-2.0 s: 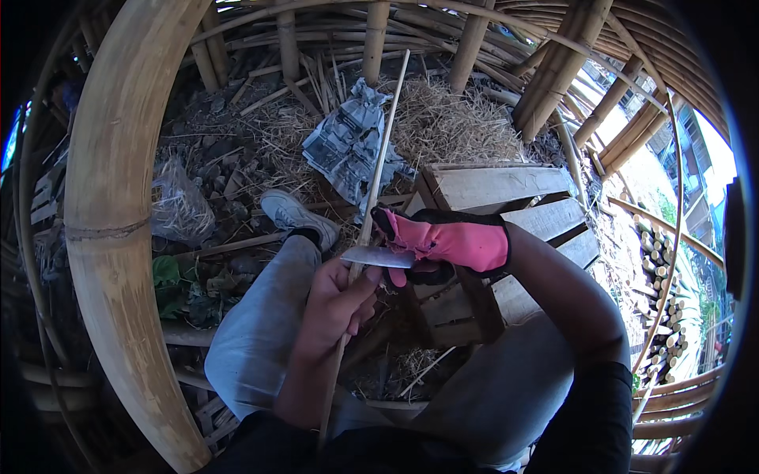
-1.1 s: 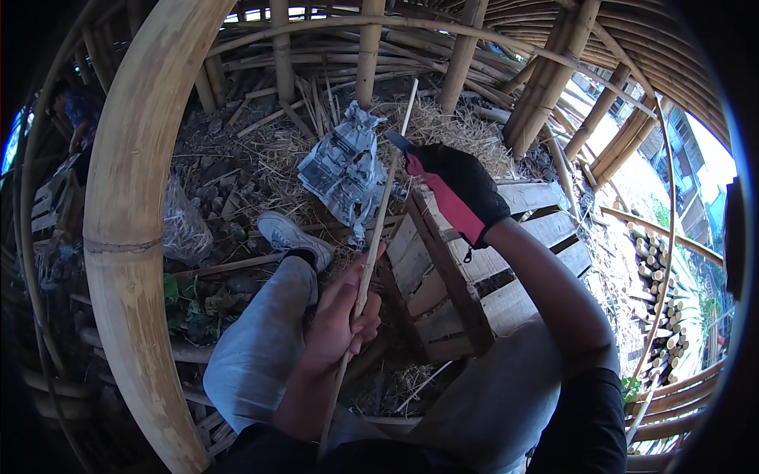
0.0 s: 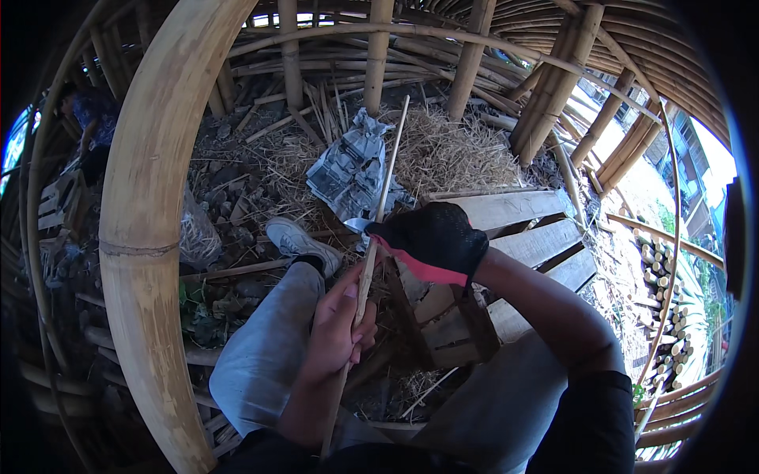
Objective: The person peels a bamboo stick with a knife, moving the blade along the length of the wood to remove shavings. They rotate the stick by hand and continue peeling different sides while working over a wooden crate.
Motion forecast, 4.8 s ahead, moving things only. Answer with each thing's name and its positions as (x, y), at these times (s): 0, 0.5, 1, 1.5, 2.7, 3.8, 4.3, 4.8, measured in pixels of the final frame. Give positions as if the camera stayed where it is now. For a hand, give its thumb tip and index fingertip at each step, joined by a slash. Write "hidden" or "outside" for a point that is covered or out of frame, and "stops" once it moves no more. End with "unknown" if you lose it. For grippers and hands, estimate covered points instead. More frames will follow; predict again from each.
small steel knife: (364, 228) (378, 199) (385, 173) (380, 173) (374, 209) (349, 250) (415, 183) (414, 186)
left hand: (351, 277)/(374, 256) (345, 279)/(371, 259) (348, 283)/(374, 258) (346, 282)/(373, 258) (348, 276)/(375, 258) (353, 276)/(379, 262) (347, 273)/(378, 260) (356, 275)/(388, 265)
right hand: (390, 223)/(382, 210) (389, 221)/(383, 210) (398, 209)/(385, 192) (398, 198)/(393, 188) (389, 224)/(378, 202) (377, 252)/(357, 240) (403, 206)/(402, 215) (397, 226)/(408, 182)

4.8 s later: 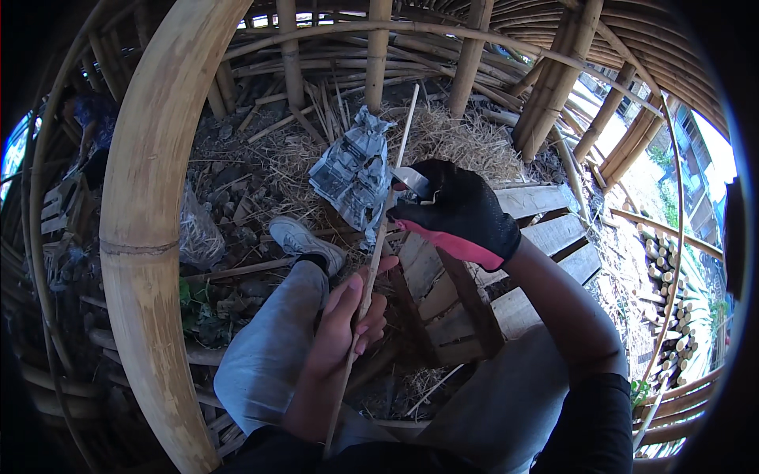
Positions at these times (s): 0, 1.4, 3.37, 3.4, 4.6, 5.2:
thin bamboo stick: (379, 243) (396, 252) (382, 240) (381, 241) (385, 245) (377, 235)
small steel knife: (415, 182) (400, 237) (378, 211) (377, 211) (377, 239) (401, 205)
left hand: (358, 273)/(391, 263) (377, 290)/(409, 295) (355, 304)/(375, 326) (354, 304)/(375, 327) (361, 301)/(380, 325) (350, 291)/(371, 317)
right hand: (398, 223)/(409, 178) (415, 233)/(407, 206) (393, 221)/(381, 206) (393, 221)/(382, 207) (396, 241)/(426, 267) (409, 218)/(406, 207)

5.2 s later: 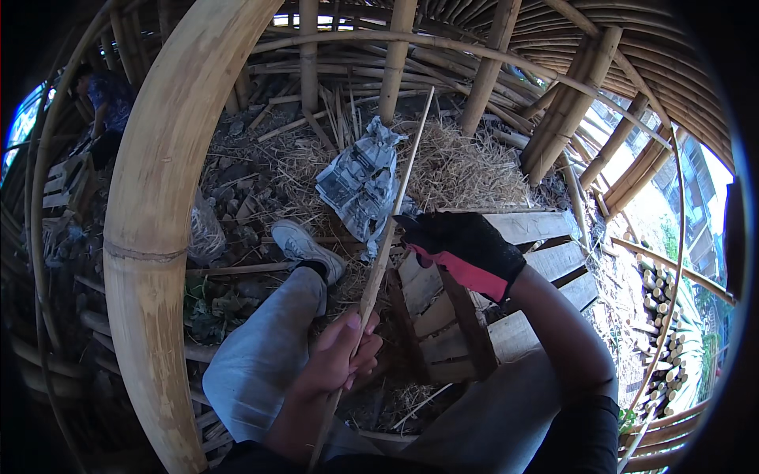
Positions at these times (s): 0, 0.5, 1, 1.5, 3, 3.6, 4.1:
thin bamboo stick: (383, 254) (387, 269) (402, 265) (419, 275) (368, 249) (382, 257) (394, 274)
small steel knife: (409, 225) (378, 240) hidden hidden (405, 228) (402, 225) (382, 240)
left hand: (352, 307)/(370, 333) (361, 312)/(378, 337) (366, 321)/(386, 344) (376, 331)/(398, 354) (339, 299)/(362, 322) (353, 310)/(374, 332) (367, 320)/(386, 338)
right hand: (417, 239)/(414, 227) (400, 250)/(403, 223) (406, 232)/(404, 257) (415, 257)/(430, 265) (418, 242)/(405, 223) (411, 242)/(408, 232) (391, 265)/(395, 245)

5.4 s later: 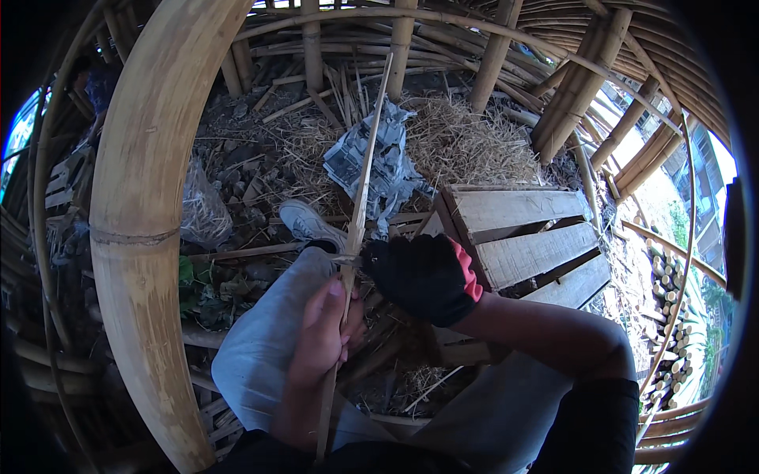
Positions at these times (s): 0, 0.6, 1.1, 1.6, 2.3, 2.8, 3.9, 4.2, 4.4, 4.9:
thin bamboo stick: (356, 235) (360, 244) (374, 245) (375, 236) (411, 242) (438, 246) (367, 231) (370, 236) (370, 244) (374, 248)
small steel knife: (353, 261) (369, 223) (374, 223) (455, 171) (436, 159) (479, 120) (469, 161) (462, 179) (435, 220) (412, 288)
left hand: (334, 276)/(359, 294) (343, 271)/(367, 288) (357, 283)/(380, 304) (353, 278)/(374, 295) (397, 301)/(411, 277) (419, 312)/(429, 287) (355, 279)/(377, 257) (358, 279)/(381, 261) (371, 288)/(384, 274) (380, 289)/(385, 297)
right hand: (375, 260)/(384, 254) (390, 228)/(395, 222) (405, 213)/(407, 208) (467, 177)/(462, 169) (454, 164)/(452, 160) (489, 132)/(491, 129) (462, 144)/(471, 174) (473, 139)/(464, 189) (443, 167)/(431, 216) (400, 247)/(400, 292)

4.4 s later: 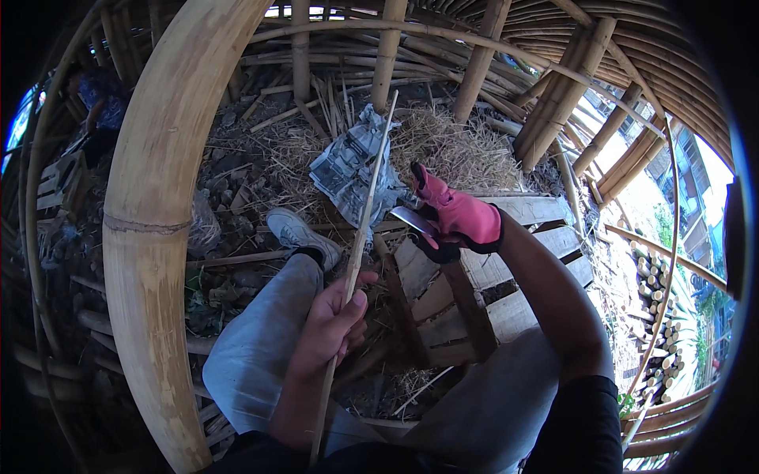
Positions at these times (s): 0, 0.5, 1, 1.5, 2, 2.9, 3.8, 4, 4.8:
thin bamboo stick: (358, 245) (362, 249) (352, 240) (364, 251) (362, 251) (375, 252) (386, 245) (385, 251) (381, 242)
small steel knife: (419, 223) (398, 286) (413, 206) (360, 225) (361, 223) (388, 180) (390, 203) (370, 210) (388, 198)
left hand: (360, 286)/(372, 274) (369, 288)/(373, 296) (351, 279)/(362, 284) (344, 279)/(361, 298) (341, 280)/(358, 300) (348, 286)/(368, 310) (353, 286)/(374, 315) (356, 289)/(374, 317) (350, 283)/(370, 308)
right hand: (426, 173)/(415, 219) (386, 247)/(387, 291) (413, 222)/(414, 230) (380, 242)/(370, 226) (385, 242)/(370, 220) (407, 203)/(391, 177) (403, 232)/(386, 206) (380, 226)/(382, 215) (396, 204)/(385, 203)

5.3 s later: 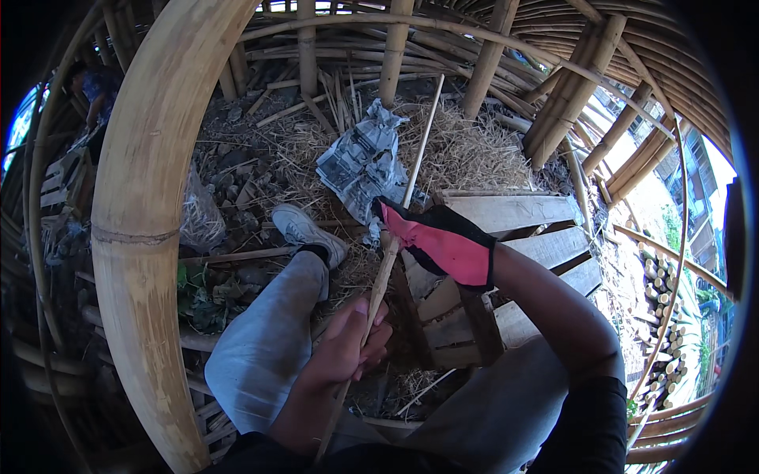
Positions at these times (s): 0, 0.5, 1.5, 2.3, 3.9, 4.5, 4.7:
thin bamboo stick: (391, 251) (346, 252) (378, 249) (387, 259) (383, 263) (364, 262) (368, 251)
small steel knife: (381, 213) (362, 220) (392, 215) (375, 228) (368, 236) (378, 251) (384, 221)
left hand: (363, 292)/(380, 323) (349, 286)/(369, 315) (358, 288)/(377, 317) (362, 295)/(377, 324) (357, 293)/(375, 319) (345, 295)/(366, 323) (336, 285)/(359, 312)
right hand: (389, 219)/(399, 243) (387, 204)/(378, 215) (410, 216)/(398, 230) (386, 239)/(373, 219) (381, 249)/(369, 219) (376, 231)/(372, 242) (401, 237)/(378, 225)

